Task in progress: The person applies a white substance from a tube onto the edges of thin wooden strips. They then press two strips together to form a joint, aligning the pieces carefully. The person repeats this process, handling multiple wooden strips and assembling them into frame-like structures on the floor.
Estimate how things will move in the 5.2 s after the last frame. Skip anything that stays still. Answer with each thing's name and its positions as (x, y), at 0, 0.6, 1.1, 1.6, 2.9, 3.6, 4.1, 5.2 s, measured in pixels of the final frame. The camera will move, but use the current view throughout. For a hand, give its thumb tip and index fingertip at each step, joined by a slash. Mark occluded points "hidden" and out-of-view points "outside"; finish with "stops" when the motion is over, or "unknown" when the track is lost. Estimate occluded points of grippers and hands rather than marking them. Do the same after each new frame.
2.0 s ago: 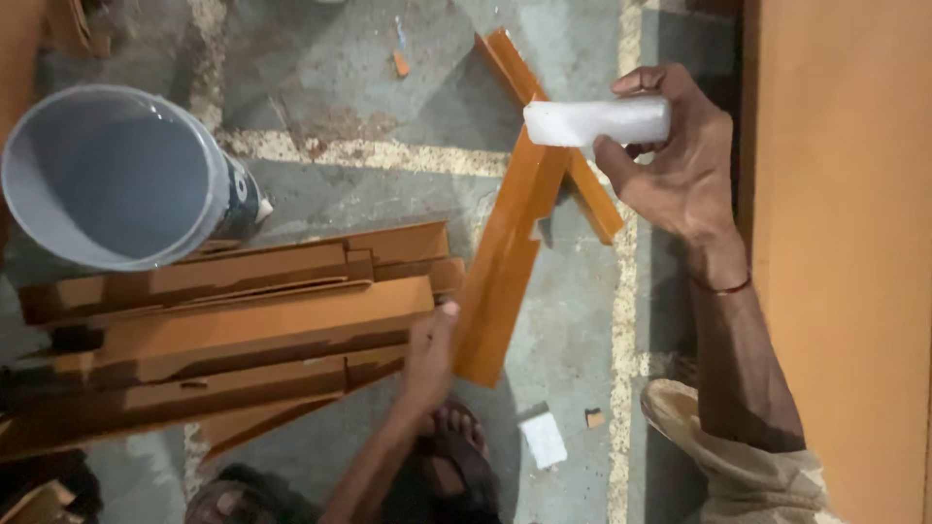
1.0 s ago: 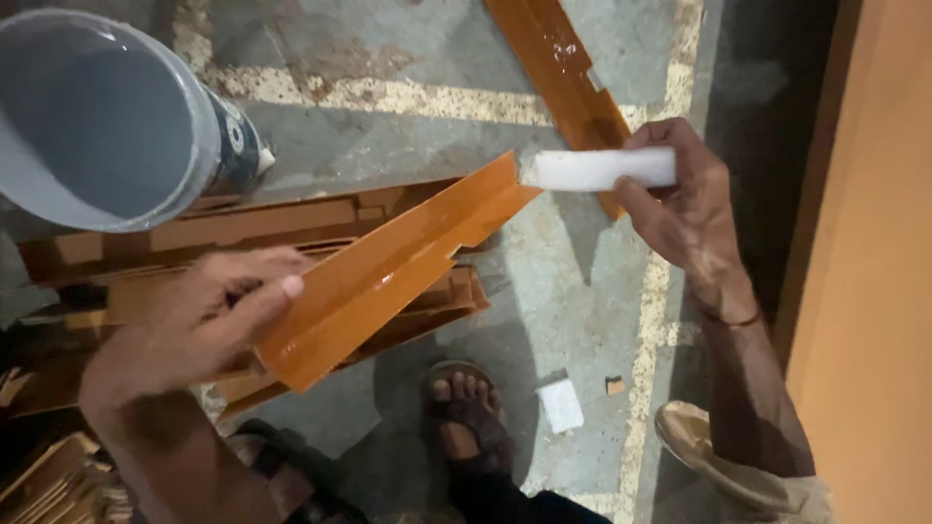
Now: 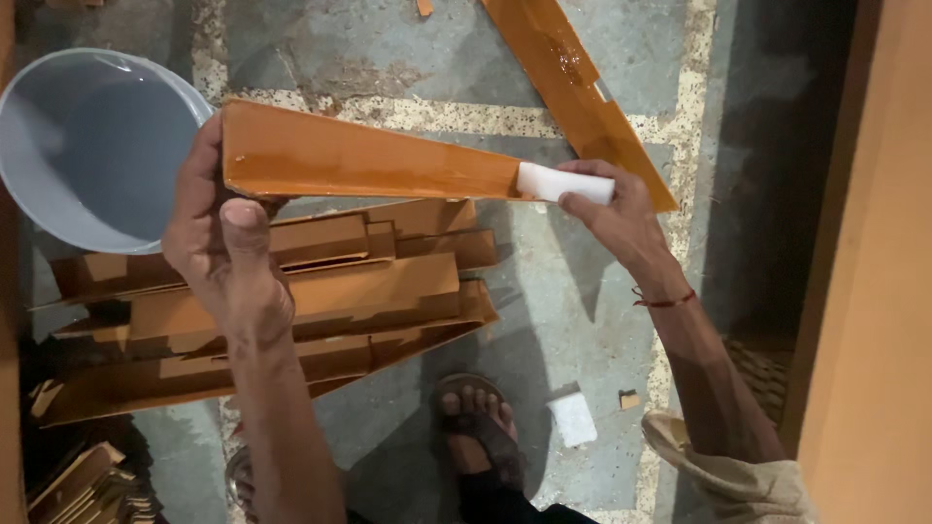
white foam applicator block: (565, 185) (505, 186) (454, 143) outside (253, 3) (475, 143) (515, 172) (578, 169)
orange notched L-shaped strip: (379, 160) (385, 166) (375, 180) (425, 168) (397, 159) (457, 164) (474, 162) (504, 165)
left hand: (246, 206)/(234, 131) (278, 207)/(247, 176) (290, 200)/(241, 152) (306, 104)/(281, 72) (299, 155)/(300, 123) (391, 169)/(355, 130) (448, 187)/(409, 144) (474, 194)/(437, 143)
right hand: (564, 202)/(564, 175) (505, 203)/(493, 169) (468, 180)/(459, 119) (39, 117)/outside outside (479, 165)/(500, 121) (471, 169)/(494, 111) (548, 177)/(588, 104)

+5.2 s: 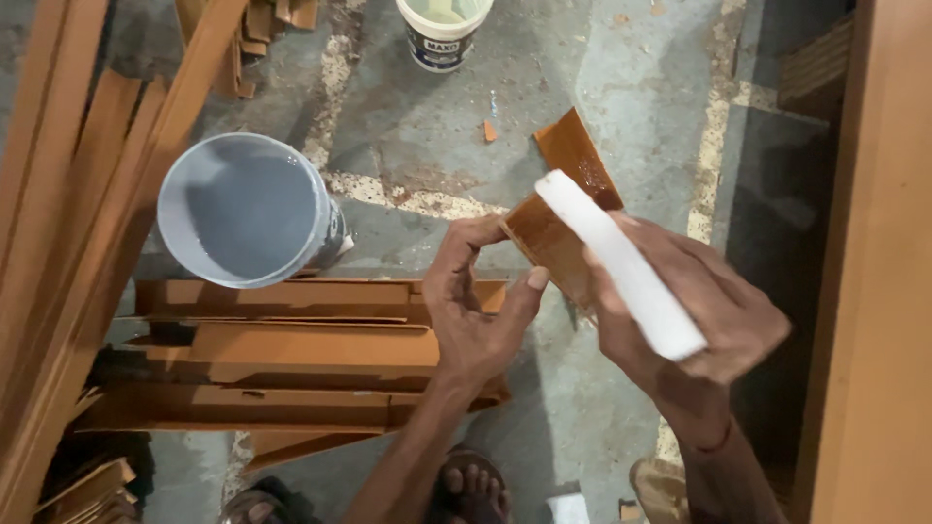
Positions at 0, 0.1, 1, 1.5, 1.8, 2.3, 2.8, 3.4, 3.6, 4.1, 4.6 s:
white foam applicator block: (620, 265) (609, 264) (609, 278) (586, 274) (635, 271) (616, 290) (612, 308) (597, 296) (598, 307) (596, 285) (598, 309)
orange notched L-shaped strip: (561, 255) (558, 251) (564, 221) (562, 218) (562, 235) (552, 241) (547, 246) (539, 239) (540, 248) (536, 234) (549, 240)
left hand: (534, 273)/(512, 232) (534, 269)/(512, 227) (518, 213)/(511, 178) (516, 216)/(518, 176) (501, 222)/(510, 175) (485, 233)/(502, 177) (480, 232)/(494, 182) (488, 250)/(503, 198) (482, 240)/(497, 191) (469, 229)/(487, 173) (477, 228)/(488, 174)
right hand: (596, 268)/(632, 222) (596, 265)/(617, 228) (600, 273)/(605, 254) (577, 271)/(577, 239) (613, 270)/(626, 242) (598, 295)/(598, 265) (595, 306)/(599, 280) (580, 305)/(586, 277) (580, 314)/(585, 291) (589, 303)/(594, 270) (590, 321)/(592, 295)

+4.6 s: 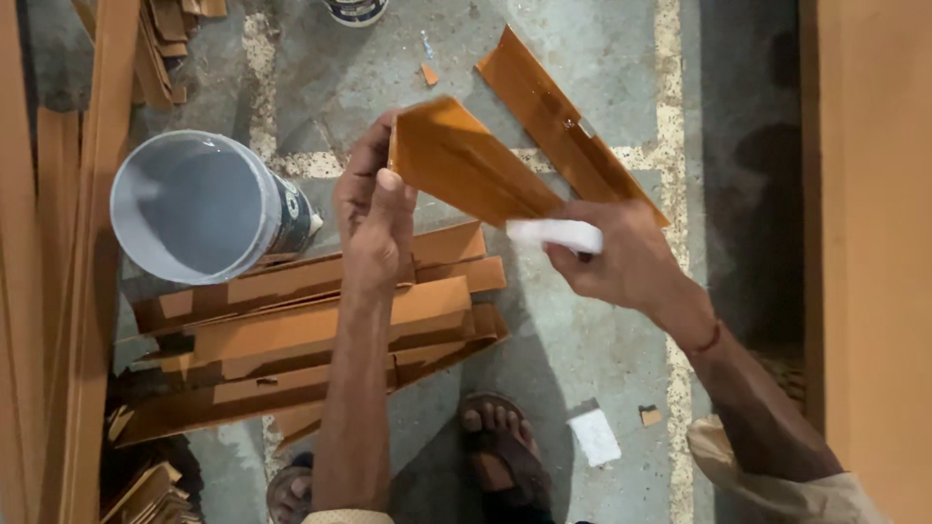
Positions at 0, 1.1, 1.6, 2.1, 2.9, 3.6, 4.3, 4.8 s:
white foam applicator block: (555, 233) (594, 225) (581, 218) (544, 211) (580, 171) (567, 149) (549, 191) (569, 195)
orange notched L-shaped strip: (473, 172) (467, 182) (478, 159) (484, 148) (498, 156) (506, 165) (501, 155) (478, 144)
left hand: (387, 178)/(396, 121) (382, 193)/(400, 129) (421, 177)/(403, 125) (456, 175)/(427, 128) (462, 182)/(431, 134) (477, 191)/(448, 142) (472, 183)/(448, 148) (486, 185)/(495, 170)
right hand: (549, 247)/(546, 220) (574, 234)/(583, 217) (553, 226)/(573, 190) (532, 222)/(539, 185) (563, 178)/(572, 135) (553, 154)/(568, 121) (552, 205)/(560, 171) (560, 212)/(563, 186)

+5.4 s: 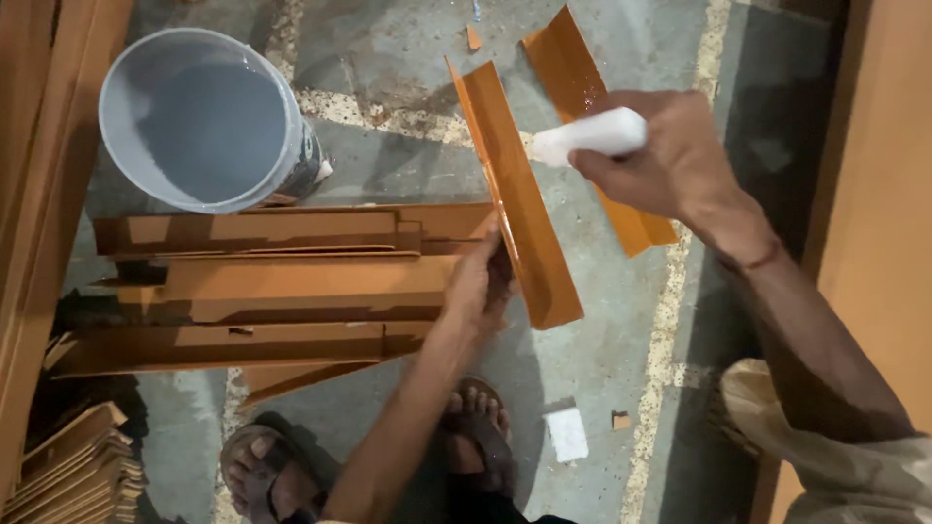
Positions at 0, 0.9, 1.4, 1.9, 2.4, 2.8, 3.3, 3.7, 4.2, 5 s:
white foam applicator block: (588, 137) (522, 124) (535, 160) (567, 160) (550, 191) (612, 340) (603, 321) (594, 310) (640, 277) (565, 188)
left hand: (494, 228)/(519, 229) (518, 266)/(528, 265) (522, 267)/(528, 279) (520, 269)/(531, 272) (524, 267)/(535, 272) (524, 258)/(534, 274) (529, 249)/(539, 262) (528, 248)/(540, 261) (513, 259)/(541, 250) (509, 274)/(536, 270)
right hand: (573, 158)/(581, 123) (528, 137)/(549, 130) (535, 178)/(557, 168) (567, 185)/(578, 167) (544, 209)/(563, 197) (612, 353)/(630, 346) (594, 341)/(599, 324) (584, 326)/(597, 314) (626, 303)/(633, 275) (551, 207)/(561, 178)

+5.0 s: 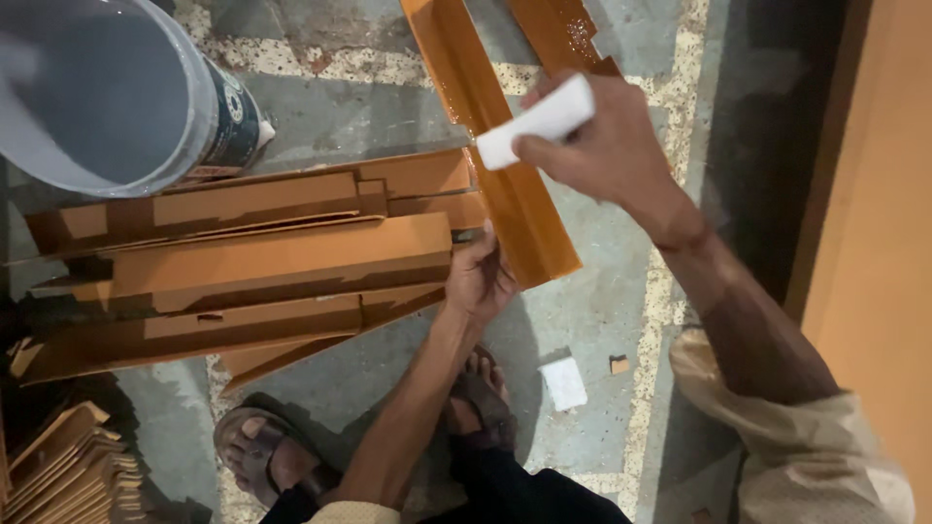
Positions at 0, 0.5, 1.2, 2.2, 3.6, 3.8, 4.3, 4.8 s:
white foam applicator block: (536, 122) (499, 139) (516, 133) (560, 221) (573, 291) (576, 249) (641, 232) (603, 300)
orange notched L-shaped strip: (491, 131) (494, 146) (497, 145) (498, 144) (508, 135) (508, 133) (518, 131) (525, 136)
left hand: (486, 223)/(515, 216) (492, 232)/(504, 220) (494, 235)/(511, 222) (496, 226)/(519, 219) (495, 217)/(520, 215) (497, 211)/(529, 215) (505, 205)/(531, 205) (523, 203)/(528, 198)
right hand: (522, 145)/(531, 111) (497, 157)/(508, 134) (518, 153)/(523, 128) (556, 245)/(557, 223) (568, 312)/(554, 282) (567, 275)/(562, 244) (619, 250)/(627, 204) (601, 308)/(596, 286)

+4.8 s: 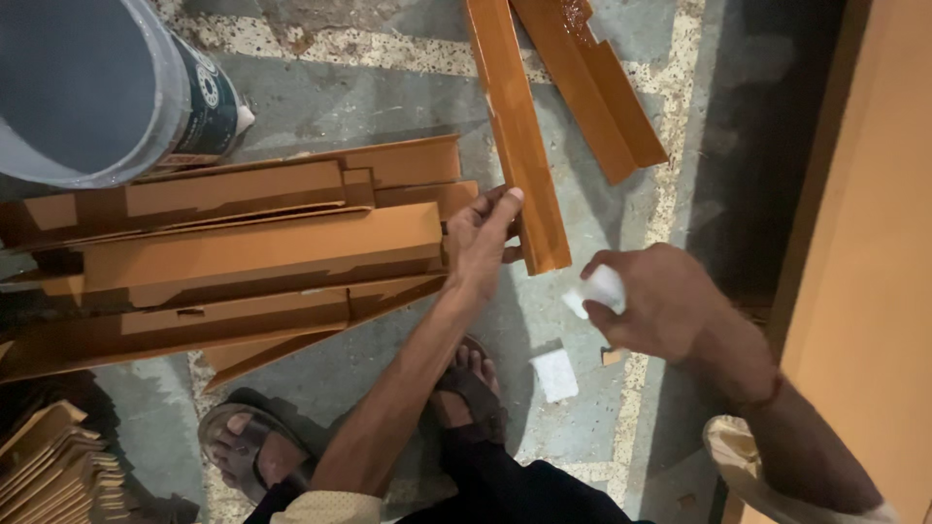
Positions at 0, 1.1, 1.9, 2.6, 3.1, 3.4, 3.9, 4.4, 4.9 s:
white foam applicator block: (596, 293) (612, 278) (617, 242) (538, 235) (597, 237) (473, 201) (329, 148) (272, 84) (244, 102)
orange notched L-shaped strip: (515, 124) (495, 81) (480, 82) stops
left hand: (515, 194)/(519, 188) (518, 183)/(515, 159) (573, 133)/(511, 128) (179, 303)/(135, 292) (516, 293)/(509, 194) (487, 271)/(476, 189) (374, 186)/(354, 139) (352, 217)/(290, 170) (368, 236)/(358, 209)
right hand: (594, 300)/(589, 278) (598, 292)/(600, 262) (592, 252)/(608, 216) (522, 256)/(529, 219) (598, 248)/(582, 225) (503, 210)/(464, 199) (369, 205)/(358, 110) (308, 107)/(276, 60) (299, 128)/(246, 74)

